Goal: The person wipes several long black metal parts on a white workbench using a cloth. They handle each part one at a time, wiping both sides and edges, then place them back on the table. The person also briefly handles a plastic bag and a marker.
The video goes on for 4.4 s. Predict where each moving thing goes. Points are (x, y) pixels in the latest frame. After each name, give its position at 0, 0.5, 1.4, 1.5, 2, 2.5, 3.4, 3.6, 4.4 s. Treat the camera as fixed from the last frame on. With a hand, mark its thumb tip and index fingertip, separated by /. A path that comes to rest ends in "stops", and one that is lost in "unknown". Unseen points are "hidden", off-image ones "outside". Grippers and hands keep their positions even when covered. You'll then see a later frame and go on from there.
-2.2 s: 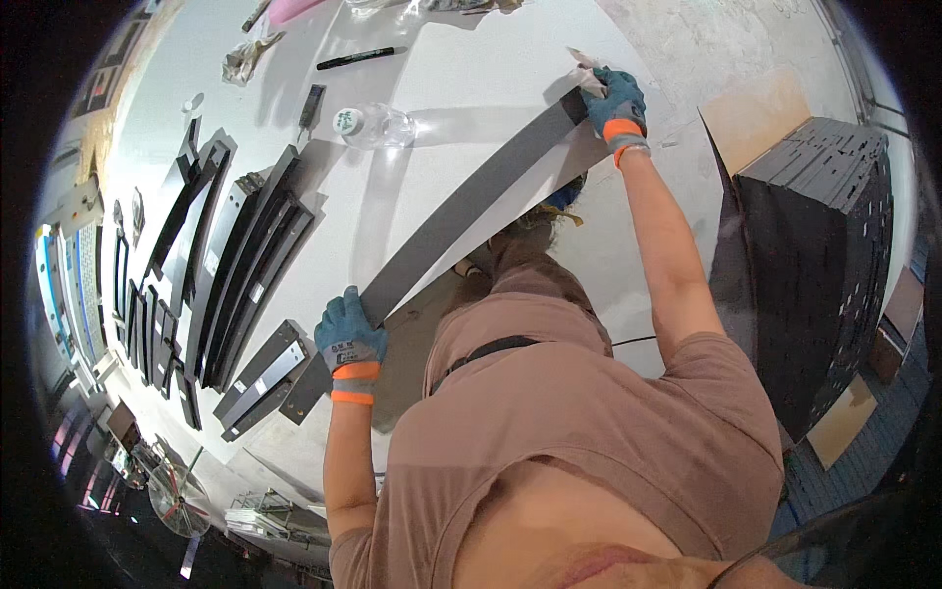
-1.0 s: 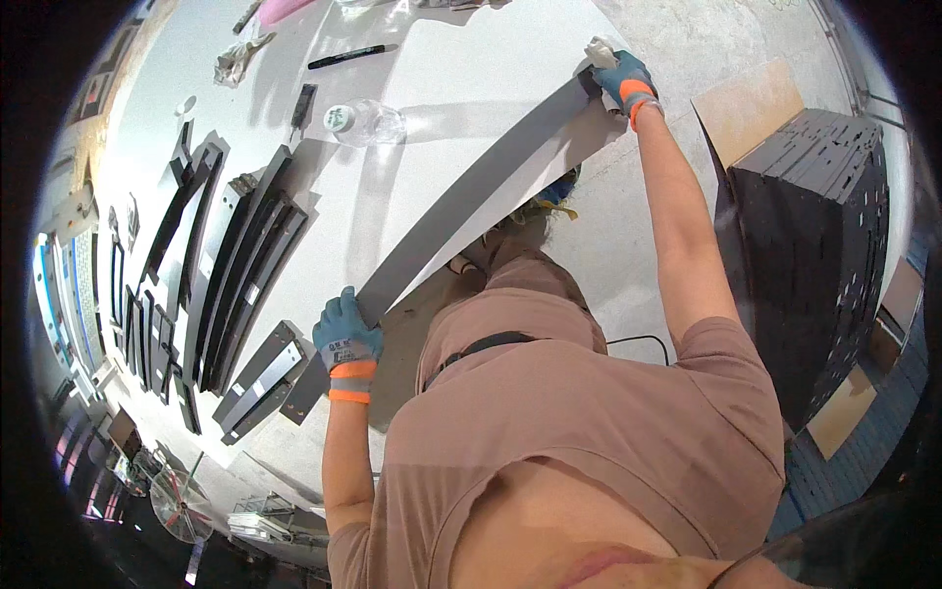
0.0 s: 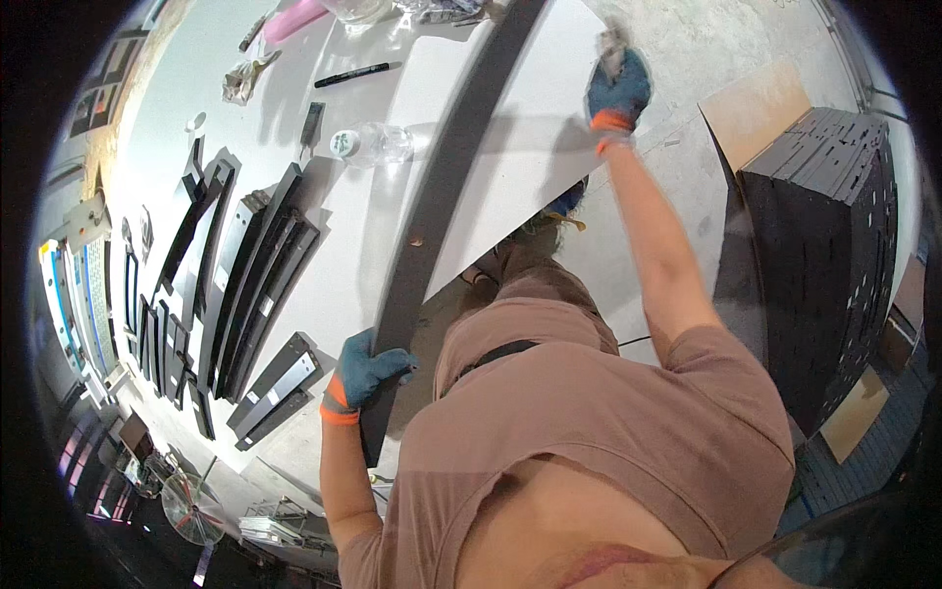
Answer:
off-white wiping cloth: (611, 50) (631, 47) (720, 102) (715, 151) (580, 228) (382, 311) (349, 309) (370, 295) (467, 192)
long black metal bar: (442, 184) (389, 149) (506, 169) (470, 257) (320, 358) (277, 373) stops
long black metal bar: (225, 275) (225, 275) (225, 275) (225, 275) (225, 275) (225, 275) (237, 285) (233, 302) (402, 251)
left hand: (405, 352)/(406, 347) (406, 318)/(402, 301) (423, 310)/(399, 272) (405, 335)/(374, 295) (316, 370)/(292, 353) (263, 402)/(255, 389) (230, 333)/(217, 318) (225, 350)/(210, 337) (372, 310)/(352, 277)
right hand: (607, 58)/(602, 54) (607, 69)/(612, 55) (734, 103)/(727, 95) (692, 109)/(692, 81) (572, 188)/(541, 179) (372, 311)/(360, 302) (337, 310)/(354, 296) (361, 287)/(372, 283) (458, 217)/(452, 185)

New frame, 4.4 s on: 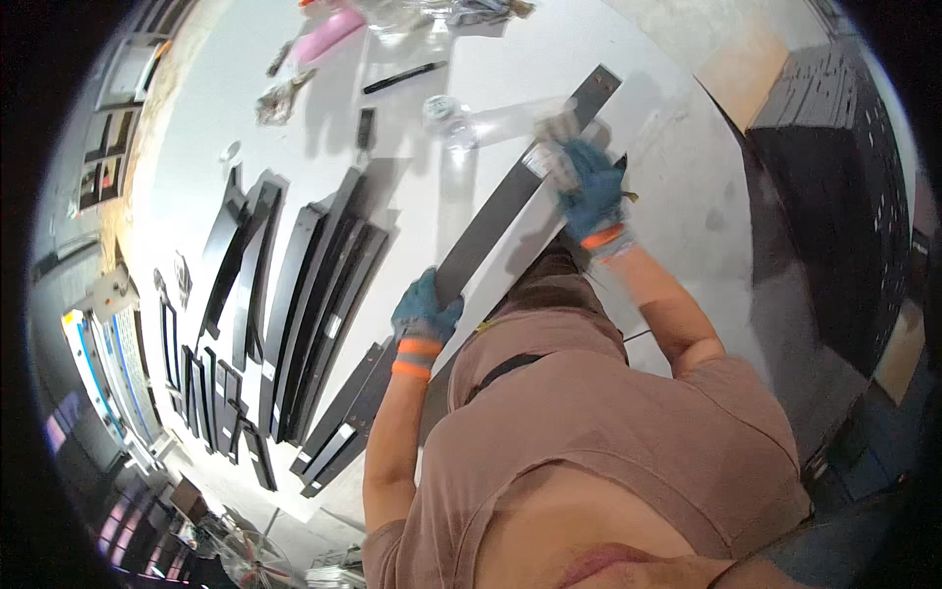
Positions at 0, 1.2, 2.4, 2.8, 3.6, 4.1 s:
off-white wiping cloth: (555, 152) (644, 66) (665, 30) outside (404, 185) (478, 251)
long black metal bar: (478, 239) (519, 189) (557, 177) (604, 65) (467, 185) (522, 203)
left hand: (456, 302)/(430, 273) (507, 240)/(477, 211) (548, 240)/(538, 244) (624, 102)/(589, 65) (526, 353)/(444, 313) (478, 312)/(455, 301)
right hand: (549, 177)/(540, 146) (627, 67)/(621, 49) (646, 38)/(641, 45) (658, 5)/outside (387, 292)/(376, 271) (485, 277)/(473, 264)

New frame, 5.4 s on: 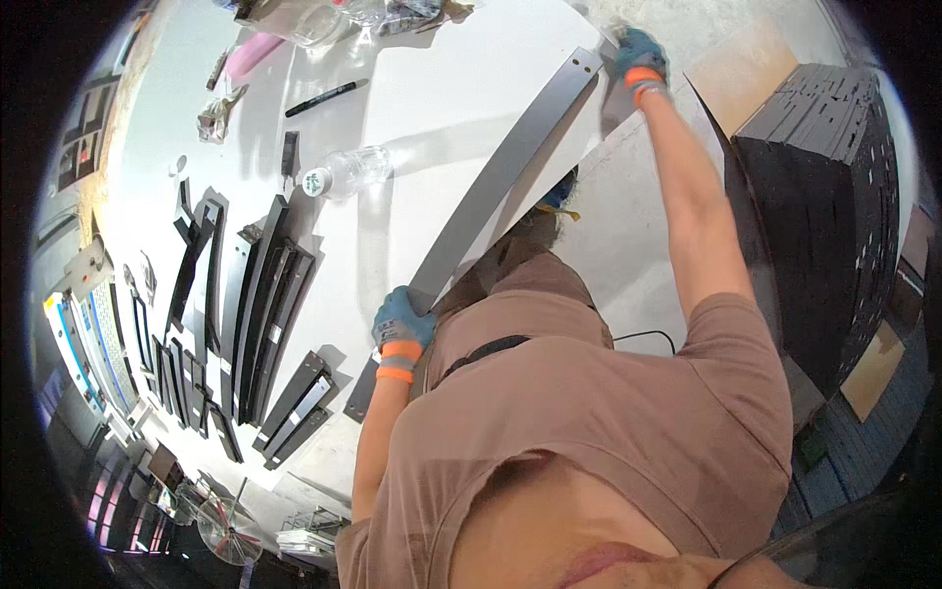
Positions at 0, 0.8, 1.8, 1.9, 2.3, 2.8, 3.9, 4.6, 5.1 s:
off-white wiping cloth: (614, 41) (583, 24) (478, 249) (443, 277) (344, 328) (316, 359) (305, 362) (448, 223) (413, 230)
long black metal bar: (471, 214) (467, 209) (357, 364) (339, 374) (302, 403) (293, 413) (290, 405) stops
long black metal bar: (233, 309) (233, 309) (233, 309) (233, 309) (233, 309) (233, 309) (247, 316) (308, 356) (450, 229)
left hand: (428, 314)/(411, 294) (443, 306)/(440, 302) (338, 375)/(328, 357) (329, 383)/(317, 368) (295, 414)/(287, 406) (288, 424)/(275, 416) (243, 358)/(231, 345) (295, 429)/(275, 413) (437, 281)/(420, 248)
right hand: (609, 37)/(609, 28) (576, 24)/(579, 14) (493, 267)/(488, 241) (466, 299)/(454, 271) (369, 346)/(352, 327) (343, 380)/(319, 360) (318, 375)/(308, 361) (438, 229)/(448, 223) (443, 249)/(418, 231)

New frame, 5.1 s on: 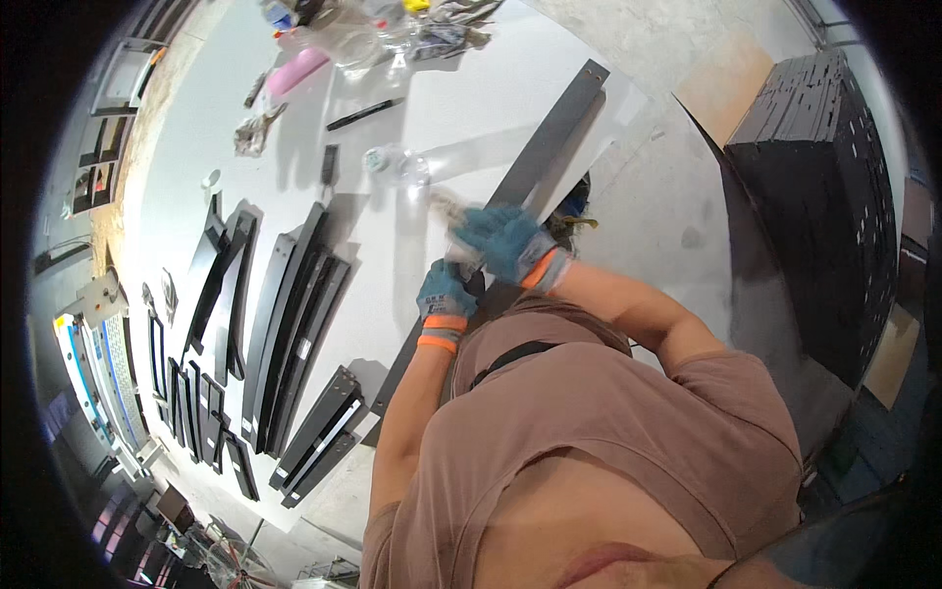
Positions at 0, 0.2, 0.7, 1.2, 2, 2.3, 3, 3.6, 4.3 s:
off-white wiping cloth: (453, 225) (475, 203) (573, 66) (539, 62) (598, 61) (504, 83) (426, 105) (432, 240) (510, 147)
long black metal bar: (483, 236) (501, 234) (498, 218) (486, 213) (498, 209) (521, 128) (411, 206) (474, 239) (486, 241)
left hand: (472, 285)/(455, 253) (480, 279)/(459, 253) (469, 264)/(464, 250) (446, 242)/(467, 259) (460, 236)/(483, 255) (487, 155)/(515, 172) (476, 245)/(420, 179) (465, 296)/(440, 287) (465, 306)/(435, 278)
right hand: (482, 244)/(459, 226) (499, 216)/(481, 198) (573, 88)/(569, 68) (551, 79)/(539, 67) (595, 58)/(594, 63) (532, 110)/(522, 95) (436, 175)/(429, 164) (462, 259)/(441, 247) (545, 142)/(528, 128)

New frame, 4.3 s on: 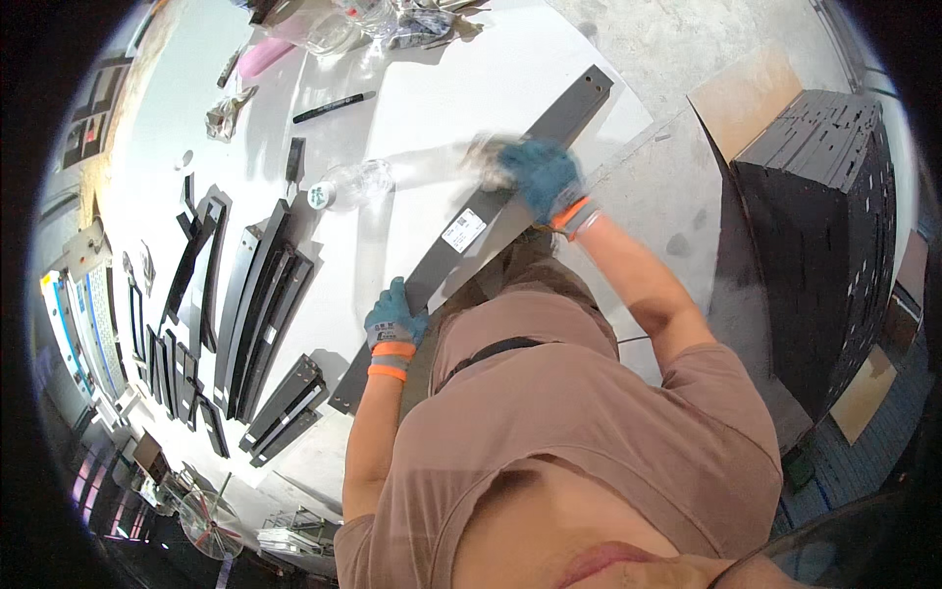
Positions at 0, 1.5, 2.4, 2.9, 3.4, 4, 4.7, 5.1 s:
off-white wiping cloth: (487, 159) (623, 62) (594, 101) stops
long black metal bar: (453, 244) (454, 256) (302, 386) (291, 384) (271, 407) stops
long black metal bar: (231, 309) (231, 309) (231, 309) (231, 309) (231, 309) (240, 300) (282, 338) (361, 327)
left hand: (423, 309)/(396, 278) (420, 318)/(415, 315) (299, 409)/(278, 391) (274, 418)/(260, 404) (247, 357)/(233, 346) (248, 353)/(240, 346) (249, 389)/(243, 385) (315, 400)/(299, 388)
right hand: (529, 155)/(513, 137) (614, 58)/(610, 46) (366, 348)/(333, 324) (323, 372)/(294, 356) (292, 400)/(282, 382) (288, 253)/(263, 207) (321, 316)/(302, 282) (480, 226)/(462, 175)

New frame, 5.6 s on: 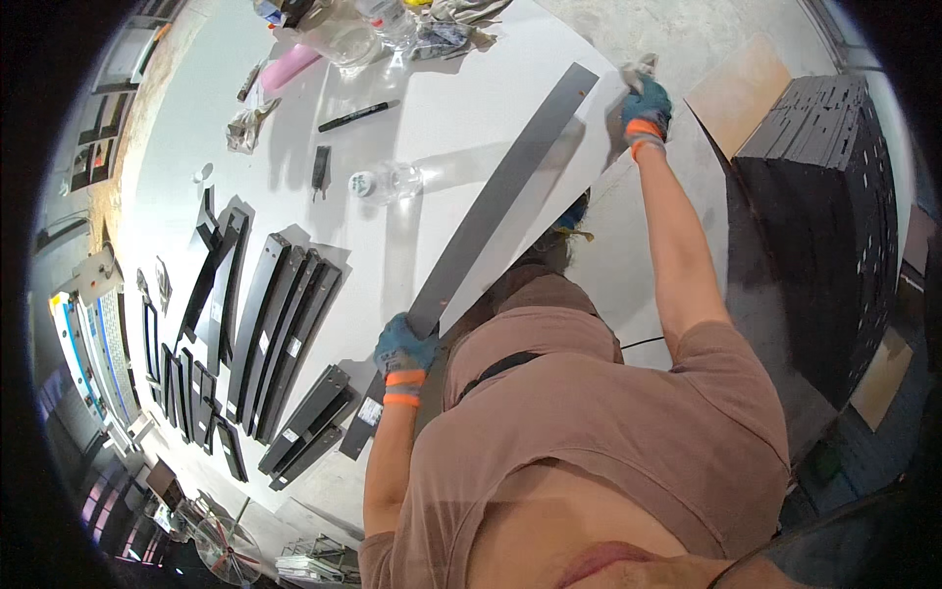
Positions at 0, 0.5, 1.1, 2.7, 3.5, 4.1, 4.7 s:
off-white wiping cloth: (636, 77) (486, 165) (452, 252) (596, 81) (435, 226) (442, 281) (608, 50)
long black metal bar: (467, 247) (487, 243) (496, 223) (456, 118) (392, 261) (481, 233) (484, 244)
left hand: (436, 328)/(412, 326) (466, 297)/(444, 287) (462, 307)/(463, 302) (504, 197)/(496, 186) (377, 297)/(358, 250) (466, 308)/(440, 297) (462, 312)/(434, 289)
right hand: (622, 86)/(620, 72) (521, 173)/(504, 159) (498, 245)/(475, 234) (625, 90)/(614, 66) (470, 257)/(447, 223) (472, 286)/(449, 276) (612, 59)/(611, 47)

